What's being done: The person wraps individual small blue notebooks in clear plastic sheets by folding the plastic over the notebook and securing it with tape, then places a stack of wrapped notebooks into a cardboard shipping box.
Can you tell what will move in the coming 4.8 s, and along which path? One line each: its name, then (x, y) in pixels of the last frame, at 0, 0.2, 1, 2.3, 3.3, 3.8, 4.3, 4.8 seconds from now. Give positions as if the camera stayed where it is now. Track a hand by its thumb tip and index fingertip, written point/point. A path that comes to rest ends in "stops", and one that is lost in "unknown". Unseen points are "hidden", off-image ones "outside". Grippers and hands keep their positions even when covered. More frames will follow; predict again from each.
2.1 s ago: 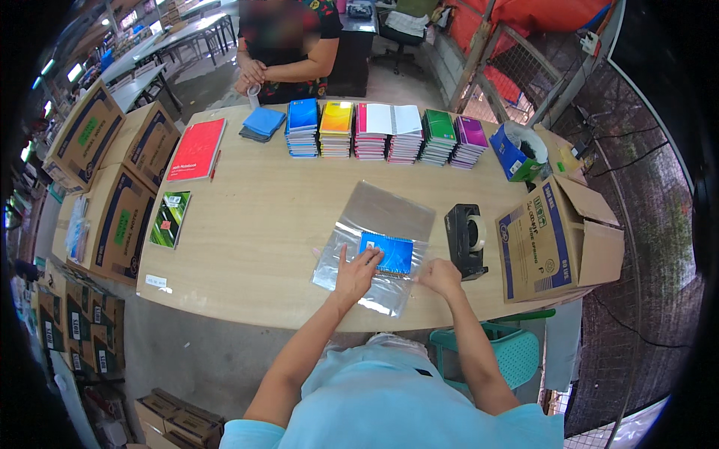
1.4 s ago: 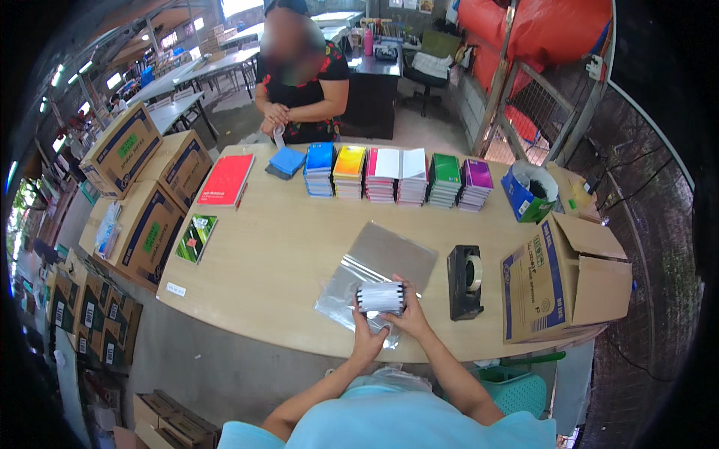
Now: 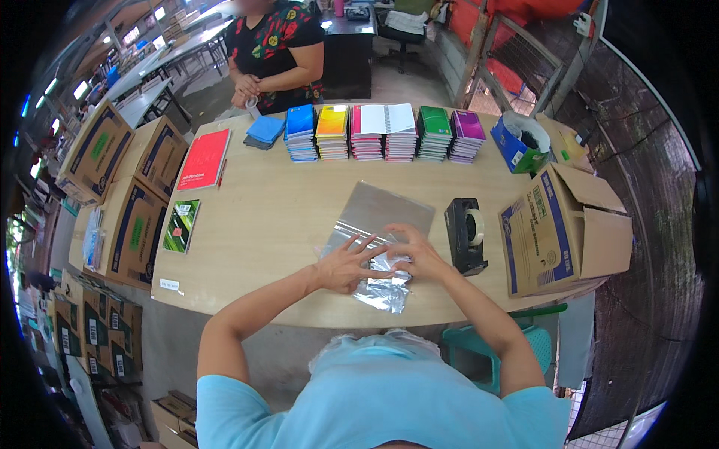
plastic-wrapped bundle of spiral notebooks: (382, 263) (387, 261) (381, 267) (385, 267) (392, 273) stops
left hand: (352, 287)/(395, 276) (357, 287)/(396, 277) (396, 289)/(385, 266) (388, 266)/(365, 237) (386, 277)/(388, 271) (387, 277)/(390, 271) (390, 277)/(392, 271) (396, 289)/(399, 269)
right hand: (394, 266)/(391, 248) (386, 268)/(403, 221) (388, 269)/(402, 222) (392, 264)/(397, 231) (484, 252)/(486, 254) (461, 281)/(457, 284) (400, 273)/(432, 247) (401, 279)/(434, 252)

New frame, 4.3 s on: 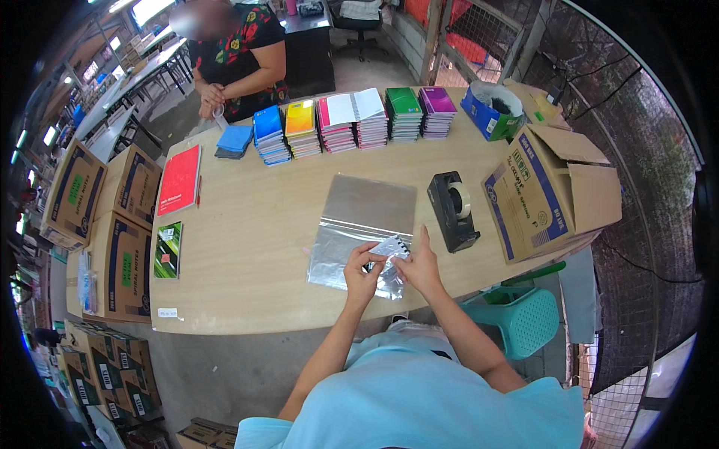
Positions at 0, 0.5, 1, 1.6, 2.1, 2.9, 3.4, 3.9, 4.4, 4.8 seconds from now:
left hand: (383, 265)/(384, 258) (391, 275)/(390, 255) (396, 271)/(391, 230) (374, 280)/(360, 246) (364, 272)/(350, 234) (388, 279)/(370, 266) (387, 297)/(393, 265) (371, 310)/(402, 268) (369, 309)/(405, 273) (399, 289)/(400, 270)
right hand: (392, 259)/(420, 227) (395, 264)/(423, 232) (393, 283)/(420, 250) (396, 282)/(395, 242) (406, 274)/(417, 231) (404, 271)/(408, 259) (418, 255)/(416, 251) (399, 258)/(384, 258) (389, 267)/(378, 262) (387, 267)/(385, 217)

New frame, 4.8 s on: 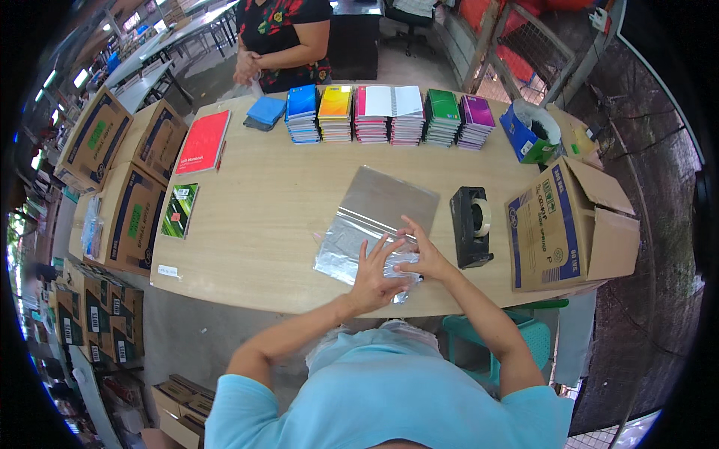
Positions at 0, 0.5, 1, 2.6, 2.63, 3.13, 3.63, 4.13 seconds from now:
left hand: (403, 296)/(408, 277) (390, 248)/(379, 221) (402, 297)/(408, 272) (399, 265)/(395, 250) (398, 264)/(395, 253) (395, 270)/(395, 266) (394, 270)/(395, 267) (401, 272)/(400, 272)
right hand: (395, 271)/(404, 219) (395, 273)/(407, 218) (395, 272)/(405, 219) (402, 259)/(403, 247) (403, 260)/(403, 251) (483, 250)/(484, 248) (479, 266)/(478, 272) (412, 275)/(414, 284)

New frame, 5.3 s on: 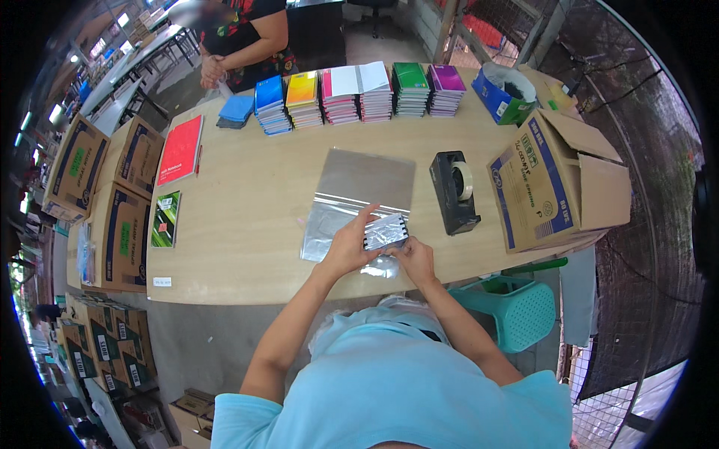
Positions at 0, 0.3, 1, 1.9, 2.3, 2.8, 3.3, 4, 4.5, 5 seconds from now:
plastic-wrapped bundle of spiral notebooks: (385, 232) (390, 246) (513, 285) (651, 265) (578, 199) (567, 205) (567, 207) hidden hidden hidden
printed cardboard shipping box: (557, 183) (557, 183) (557, 183) (581, 190) (563, 187) (562, 183) stops
stack of clear plastic sheets: (359, 204) (359, 204) (359, 204) (359, 204) (359, 204) (359, 204) (359, 204) (375, 213) (366, 212) (366, 212)
left hand: (381, 251)/(378, 205) (387, 261)/(405, 229) (497, 232)/(503, 199) (613, 199)/(607, 181) (538, 235)/(568, 192) (529, 241)/(553, 195) (458, 231)/(451, 187) (355, 275)/(346, 250) (317, 190)/(317, 163) (350, 105)/(334, 92)
right hand: (393, 250)/(407, 252) (416, 234)/(408, 243) (535, 275)/(505, 249) (655, 271)/(648, 247) (592, 180)/(580, 183) (577, 195)/(571, 203) (554, 209)/(564, 211) (404, 249)/(417, 214) (390, 150)/(399, 137) (355, 94)/(363, 79)

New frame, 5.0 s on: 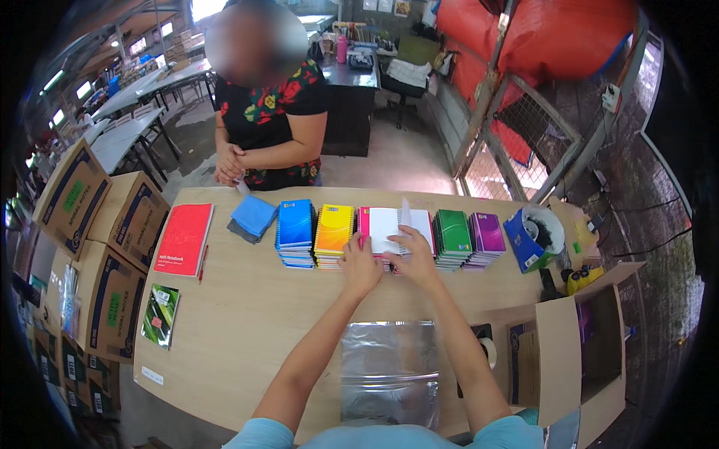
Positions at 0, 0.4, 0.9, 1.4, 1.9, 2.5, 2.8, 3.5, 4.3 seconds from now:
left hand: (381, 259)/(365, 239) (385, 238)/(369, 233) (426, 269)/(422, 247) (327, 352)/(304, 333) (294, 402)/(267, 391) (248, 401)/(203, 398) unknown
right hand: (390, 250)/(400, 231) (403, 239)/(436, 216) (450, 232)/(462, 222) (417, 244)/(420, 223) (414, 241)/(411, 216) (417, 245)/(415, 209) (404, 248)/(406, 212) (403, 398)/(412, 378) (398, 407)/(409, 382)

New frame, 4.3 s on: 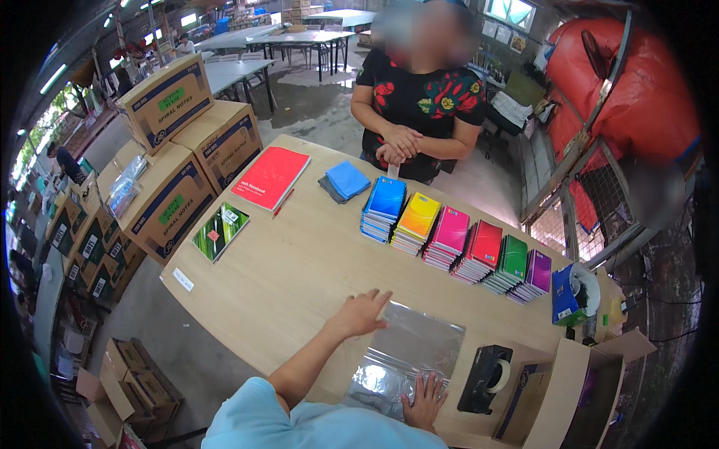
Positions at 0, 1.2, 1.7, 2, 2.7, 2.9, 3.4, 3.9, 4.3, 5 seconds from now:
empty open cardboard box: (108, 414) (108, 414) (108, 414) (108, 414) (108, 414) (108, 414) (108, 414) (108, 414) (108, 414) (100, 395)
left hand: (387, 327)/(389, 294) (327, 404)/(313, 384) (296, 433)/(279, 412) (267, 431)/(249, 404) (191, 438)/(173, 418) (182, 442)/(166, 427) (142, 434)/(134, 429) (118, 420)/(112, 423) (124, 447)/outside (117, 434)/(127, 443)
right hand: (401, 397)/(421, 378) (328, 344)/(327, 315) (304, 349)/(310, 318) (313, 341)/(315, 312) (260, 365)/(264, 328) (245, 363)/(238, 331) (165, 381)/(169, 373) (164, 374)/(167, 372) (132, 396)/(142, 391) (89, 351)/(91, 348)

